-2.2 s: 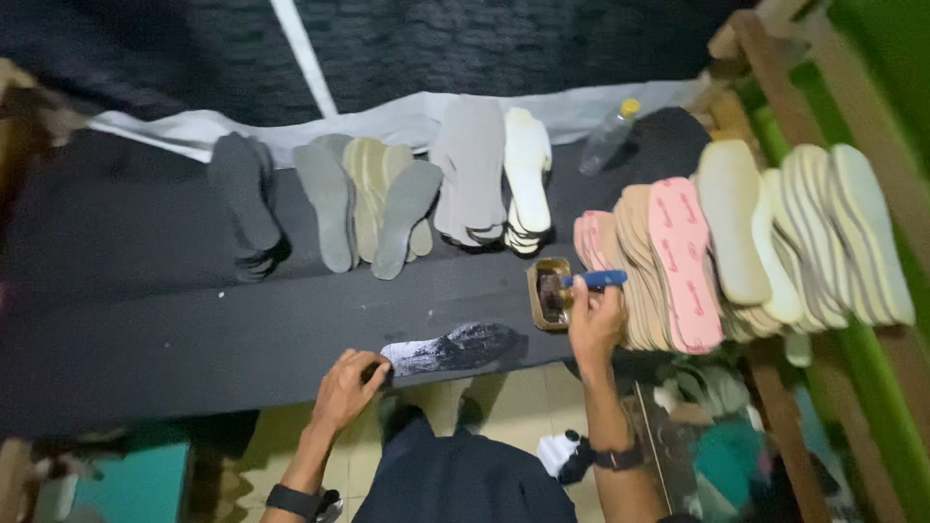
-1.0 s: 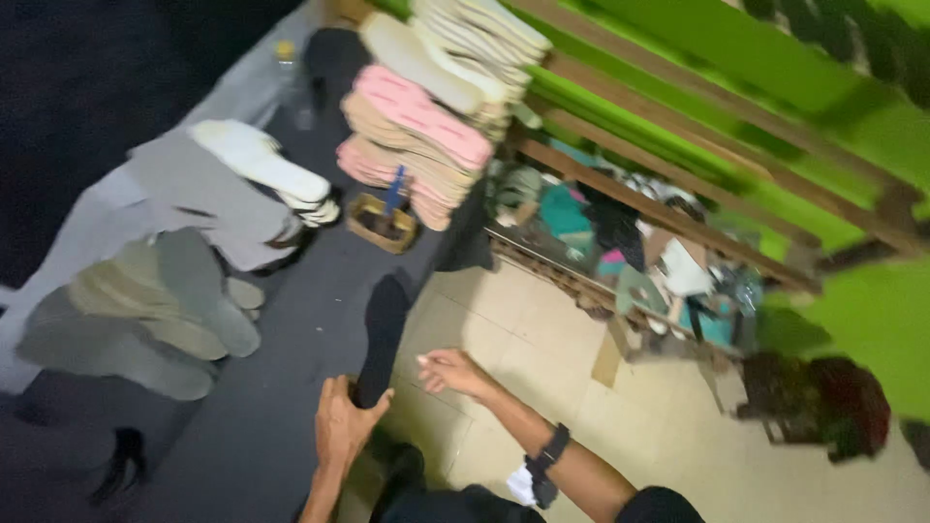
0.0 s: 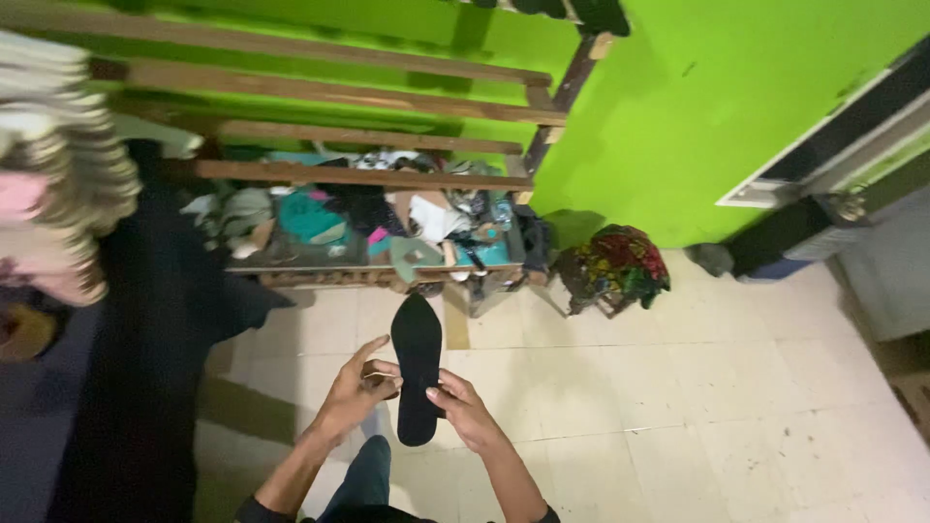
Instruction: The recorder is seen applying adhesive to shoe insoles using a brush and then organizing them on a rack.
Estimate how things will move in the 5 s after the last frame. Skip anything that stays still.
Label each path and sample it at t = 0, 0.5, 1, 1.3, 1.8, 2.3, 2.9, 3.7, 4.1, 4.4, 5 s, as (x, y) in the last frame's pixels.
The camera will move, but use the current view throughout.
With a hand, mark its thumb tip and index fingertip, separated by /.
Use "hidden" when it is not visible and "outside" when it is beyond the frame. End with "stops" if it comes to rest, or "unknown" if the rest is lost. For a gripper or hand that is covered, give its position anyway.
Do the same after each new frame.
black insole: (417, 368) (454, 250) (505, 135) (519, 100) (519, 107) (523, 98) (529, 86) hidden hidden hidden hidden
left hand: (395, 384)/(391, 338) (441, 254)/(451, 238) (493, 140)/(492, 121) (503, 110)/(496, 94) (502, 91)/(498, 93) (507, 91)/(512, 78) (512, 76)/(504, 77) (265, 367)/(270, 369) outside outside outside
right hand: (428, 389)/(418, 375) (462, 280)/(460, 266) (513, 175)/(523, 145) (531, 131)/(536, 101) (526, 113)/(535, 82) (527, 110)/(536, 92) (533, 110)/(548, 86) (337, 244)/(339, 246) (146, 416)/(146, 412) outside outside

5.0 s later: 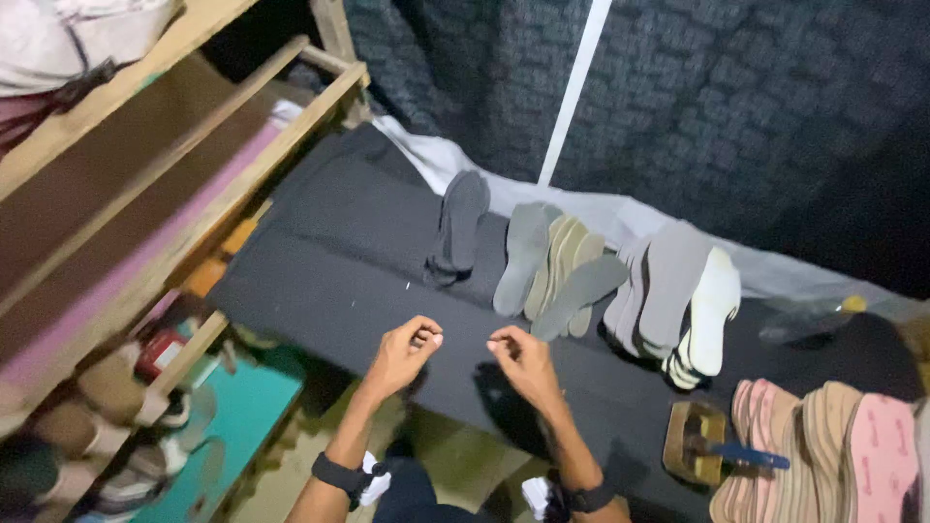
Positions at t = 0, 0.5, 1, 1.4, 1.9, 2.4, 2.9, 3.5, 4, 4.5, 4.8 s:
black insole: (462, 221) (462, 221) (449, 219) (440, 235) (505, 332) (569, 427) (590, 430) (579, 440) (586, 441) (570, 426) (572, 428)
blue-handled glue brush: (738, 455) (738, 455) (738, 455) (738, 455) (738, 455) (738, 455) (738, 455) (730, 435) (755, 442) (648, 427) (643, 430)
left hand: (438, 338)/(436, 332) (414, 245)/(413, 236) (413, 242)/(415, 233) (416, 237)/(422, 231) (446, 311)/(459, 304) (544, 430)/(558, 389) (567, 440)/(568, 395) (552, 439)/(554, 404) (548, 439)/(550, 401) (548, 433)/(543, 397) (549, 430)/(546, 398)
right hand: (495, 342)/(499, 337) (452, 236)/(466, 232) (440, 239)/(458, 235) (428, 247)/(438, 247) (542, 319)/(552, 307) (627, 458)/(635, 440) (703, 487)/(722, 477) (727, 428)/(738, 440) (755, 439)/(766, 442) (652, 423)/(659, 422) (643, 426)/(648, 433)

